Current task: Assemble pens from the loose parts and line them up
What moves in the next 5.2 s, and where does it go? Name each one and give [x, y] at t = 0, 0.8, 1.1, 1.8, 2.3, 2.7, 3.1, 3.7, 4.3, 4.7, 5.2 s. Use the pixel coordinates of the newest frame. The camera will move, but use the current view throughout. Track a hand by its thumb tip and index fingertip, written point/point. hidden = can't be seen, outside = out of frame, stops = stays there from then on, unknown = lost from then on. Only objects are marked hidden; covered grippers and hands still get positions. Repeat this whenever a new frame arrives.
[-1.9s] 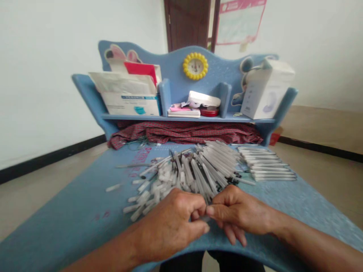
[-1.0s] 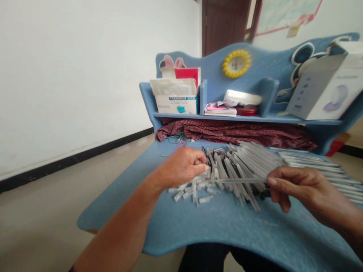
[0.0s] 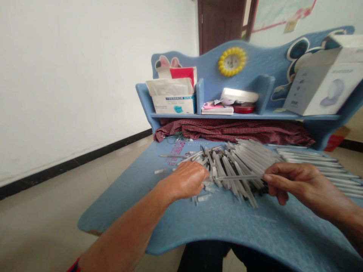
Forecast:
translucent grey pen: [243, 178] [240, 179] [240, 174] [237, 172] [236, 168] [238, 172] [251, 168] [284, 143] hidden hidden hidden
clear pen cap: hidden [214, 179] [213, 168] [216, 167] [218, 165] [222, 171] [236, 168] hidden hidden hidden hidden
left hand: [200, 184]/[200, 188] [213, 184]/[213, 186] [217, 171]/[216, 173] [217, 169]/[214, 175] [220, 166]/[215, 174] [225, 170]/[220, 177] [229, 177]/[227, 173] [226, 180]/[225, 180] [227, 179]/[225, 181] [225, 178]/[224, 179] [210, 183]/[209, 188]
right hand: [261, 178]/[270, 192] [262, 181]/[270, 195] [261, 183]/[267, 197] [258, 179]/[267, 197] [259, 174]/[265, 188] [258, 176]/[252, 174] [272, 169]/[274, 175] [298, 141]/[293, 142] [293, 149]/[294, 153] [293, 151]/[294, 155] [280, 159]/[275, 160]

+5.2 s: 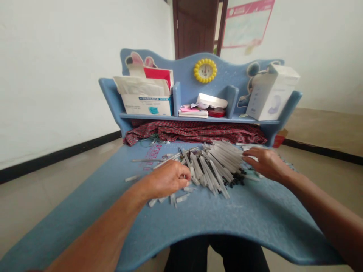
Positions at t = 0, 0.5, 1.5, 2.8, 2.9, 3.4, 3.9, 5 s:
translucent pen barrel: hidden hidden hidden [210, 168] [211, 169] [208, 170] [198, 167] [189, 156]
left hand: [187, 184]/[187, 190] [185, 190]/[185, 195] [184, 190]/[188, 194] [196, 179]/[194, 179] [197, 176]/[195, 174] [201, 171]/[203, 168] [200, 167]/[198, 172] [191, 156]/[187, 163]
right hand: [245, 157]/[242, 158] [225, 181]/[221, 181] [222, 199]/[222, 202] [230, 182]/[229, 185] [230, 183]/[229, 185] [225, 184]/[226, 189] [211, 186]/[213, 195] [223, 189]/[227, 188]

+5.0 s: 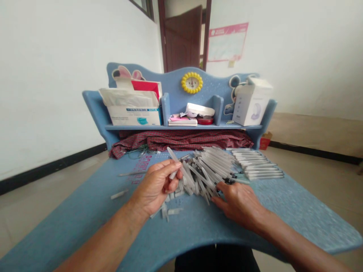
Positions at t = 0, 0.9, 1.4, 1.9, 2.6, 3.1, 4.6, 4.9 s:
translucent pen barrel: [180, 166] [181, 169] [182, 169] [184, 170] [185, 170] [186, 172] [171, 162] [173, 163]
clear pen cap: [173, 175] [173, 177] [174, 177] [176, 178] [177, 180] [177, 180] [165, 169] [167, 171]
thin pen refill: hidden hidden hidden hidden hidden [214, 183] [214, 191] [215, 191]
left hand: [182, 166]/[179, 173] [183, 166]/[180, 173] [184, 167]/[181, 173] [186, 168]/[184, 174] [188, 171]/[185, 175] [189, 171]/[186, 176] [171, 161]/[169, 166] [174, 163]/[173, 167]
right hand: [216, 196]/[220, 195] [217, 194]/[216, 190] [220, 191]/[218, 188] [219, 202]/[216, 188] [228, 193]/[229, 196] [228, 188]/[228, 195] [226, 204]/[226, 211] [226, 202]/[227, 211]

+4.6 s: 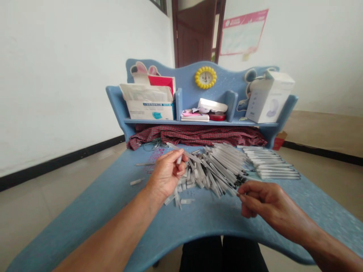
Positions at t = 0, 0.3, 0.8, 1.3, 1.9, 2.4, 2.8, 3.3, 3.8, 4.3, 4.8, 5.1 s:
translucent pen barrel: [185, 153] [186, 154] [197, 162] [198, 162] [197, 157] [198, 158] [198, 161] stops
clear pen cap: [179, 159] [181, 161] [189, 166] [189, 167] [190, 163] [191, 164] [191, 167] [193, 171] stops
thin pen refill: [226, 184] [226, 184] [218, 176] hidden hidden hidden hidden hidden hidden hidden hidden hidden
small black pen end plug: hidden hidden hidden hidden hidden hidden [227, 187] [218, 181] [219, 178] [218, 176] hidden hidden
left hand: [185, 152]/[183, 157] [187, 154]/[187, 158] [196, 159]/[195, 165] [197, 158]/[196, 166] [197, 156]/[198, 160] [197, 157]/[198, 161] [200, 159]/[198, 165] [202, 162]/[201, 168] stops
right hand: [238, 197]/[237, 203] [238, 195]/[238, 204] [217, 180]/[216, 178] [209, 178]/[212, 174] [245, 187]/[239, 189] [242, 188]/[243, 194] [229, 191]/[228, 189] [220, 187]/[221, 181] [221, 182]/[220, 179] [219, 181]/[219, 185] [215, 179]/[218, 182] [217, 177]/[218, 187]

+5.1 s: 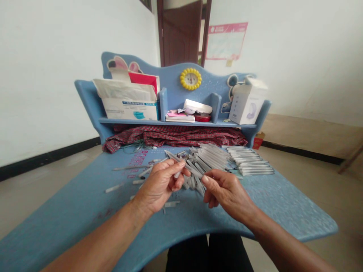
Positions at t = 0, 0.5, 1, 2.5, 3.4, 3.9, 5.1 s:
translucent pen barrel: [184, 165] [185, 166] [187, 166] [189, 169] [213, 172] [223, 186] [216, 194]
clear pen cap: [177, 175] [177, 175] [179, 175] [180, 179] [190, 180] [194, 181] [193, 188]
left hand: [187, 164]/[185, 169] [187, 164]/[186, 168] [188, 166]/[187, 170] [192, 169]/[191, 170] [193, 176]/[197, 171] [198, 186]/[203, 179] [196, 187]/[202, 189]
right hand: [201, 178]/[202, 188] [203, 176]/[204, 188] [204, 178]/[207, 190] [209, 183]/[207, 200] [235, 181]/[238, 194] [247, 192]/[257, 207] [238, 204]/[240, 215]

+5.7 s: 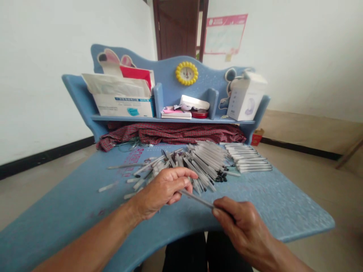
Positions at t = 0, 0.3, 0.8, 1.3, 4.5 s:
translucent pen barrel: [200, 200] [199, 200] [200, 197] [239, 146] hidden
clear pen cap: [181, 190] [182, 193] [185, 190] [229, 146] hidden
left hand: [192, 181]/[198, 180] [193, 184]/[199, 183] [193, 179]/[196, 180] [197, 179]/[197, 176] [198, 203]/[198, 207]
right hand: [213, 211]/[215, 223] [215, 212]/[219, 226] [218, 206]/[216, 212] [248, 148]/[246, 149] unknown

